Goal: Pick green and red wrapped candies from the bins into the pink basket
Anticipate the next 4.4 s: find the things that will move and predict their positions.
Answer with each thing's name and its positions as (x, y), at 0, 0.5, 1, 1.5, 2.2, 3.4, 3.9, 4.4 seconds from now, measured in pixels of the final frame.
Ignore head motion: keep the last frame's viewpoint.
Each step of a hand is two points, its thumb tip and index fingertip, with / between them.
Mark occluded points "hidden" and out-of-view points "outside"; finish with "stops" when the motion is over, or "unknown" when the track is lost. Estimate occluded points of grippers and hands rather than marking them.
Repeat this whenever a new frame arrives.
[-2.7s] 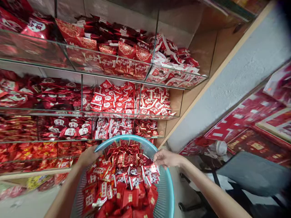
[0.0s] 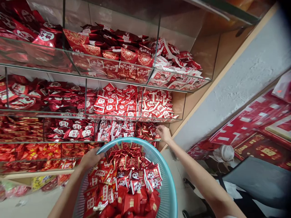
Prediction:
right hand: (157, 130)/(156, 129) (147, 160)/(149, 162) (132, 169)/(133, 171) (133, 174)/(132, 175) unknown

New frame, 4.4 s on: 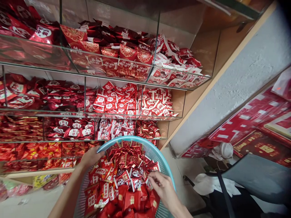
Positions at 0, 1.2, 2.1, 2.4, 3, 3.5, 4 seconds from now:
light blue plastic basket of candies: (125, 180) (127, 175) (126, 172) (126, 170) (126, 172) (125, 178) (124, 182)
red candy packet with white edges: hidden hidden hidden hidden (151, 127) (150, 143) (149, 153)
right hand: (150, 178)/(148, 180) (155, 131)/(155, 124) (154, 126)/(154, 124) (153, 127)/(154, 125) (153, 126)/(152, 128) (152, 143)/(150, 142) (152, 153)/(151, 150)

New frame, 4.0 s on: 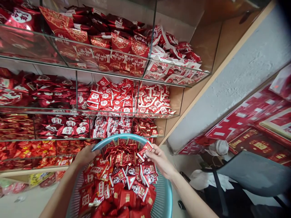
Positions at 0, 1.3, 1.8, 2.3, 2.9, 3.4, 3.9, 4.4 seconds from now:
light blue plastic basket of candies: (120, 180) (120, 181) (120, 179) (122, 172) (123, 171) (121, 174) (121, 178) (120, 177)
red candy packet with white edges: (145, 151) (148, 166) hidden hidden hidden hidden hidden hidden
red candy packet with white edges: hidden hidden hidden hidden (152, 123) (145, 144) (144, 153) (147, 165)
right hand: (147, 152)/(147, 148) (140, 171)/(144, 173) (147, 162)/(155, 170) (151, 122)/(152, 118) (155, 122)/(153, 124) (155, 152)/(151, 148) (155, 160)/(149, 155) (150, 179)/(140, 178)

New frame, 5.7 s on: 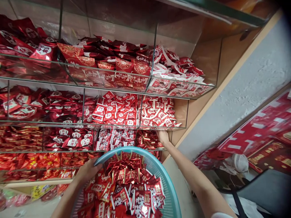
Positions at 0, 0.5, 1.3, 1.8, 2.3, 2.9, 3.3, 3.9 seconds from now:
light blue plastic basket of candies: (126, 187) (124, 192) (123, 199) (125, 194) (127, 184) (127, 181) (126, 186) (124, 195)
red candy packet with white edges: hidden (152, 149) (145, 195) hidden hidden hidden hidden hidden
red candy packet with white edges: hidden hidden hidden hidden hidden hidden (153, 136) (155, 160)
right hand: (157, 130)/(156, 130) (159, 146)/(157, 148) (154, 201)/(153, 195) (155, 138)/(154, 137) (154, 130)/(152, 126) (153, 128)/(149, 123) (157, 131)/(155, 132) (163, 157)/(162, 158)

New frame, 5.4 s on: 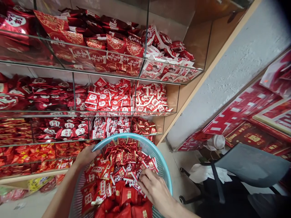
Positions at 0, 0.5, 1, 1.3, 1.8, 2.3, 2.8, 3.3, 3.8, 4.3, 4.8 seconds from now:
red candy packet with white edges: (139, 179) (148, 170) hidden hidden hidden hidden hidden hidden hidden hidden hidden
right hand: (142, 181)/(140, 182) (156, 172)/(156, 156) (158, 172)/(153, 167) (159, 171)/(155, 162) (155, 166)/(151, 159) (149, 162)/(144, 158) (155, 131)/(154, 129) (151, 128)/(152, 125) (153, 129)/(154, 123) (137, 155)/(127, 144) (128, 159)/(120, 148)

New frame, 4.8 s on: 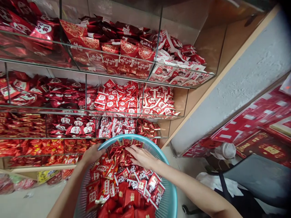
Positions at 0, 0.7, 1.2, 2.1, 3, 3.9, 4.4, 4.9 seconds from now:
small red and gold wrapped candy: hidden hidden hidden (144, 135) (128, 154) hidden hidden hidden
right hand: (132, 160)/(125, 148) (158, 127)/(155, 123) (153, 129)/(154, 126) (148, 137)/(144, 136) (126, 152)/(126, 149) (126, 146)/(128, 143) (149, 129)/(149, 134) (149, 130)/(151, 134)

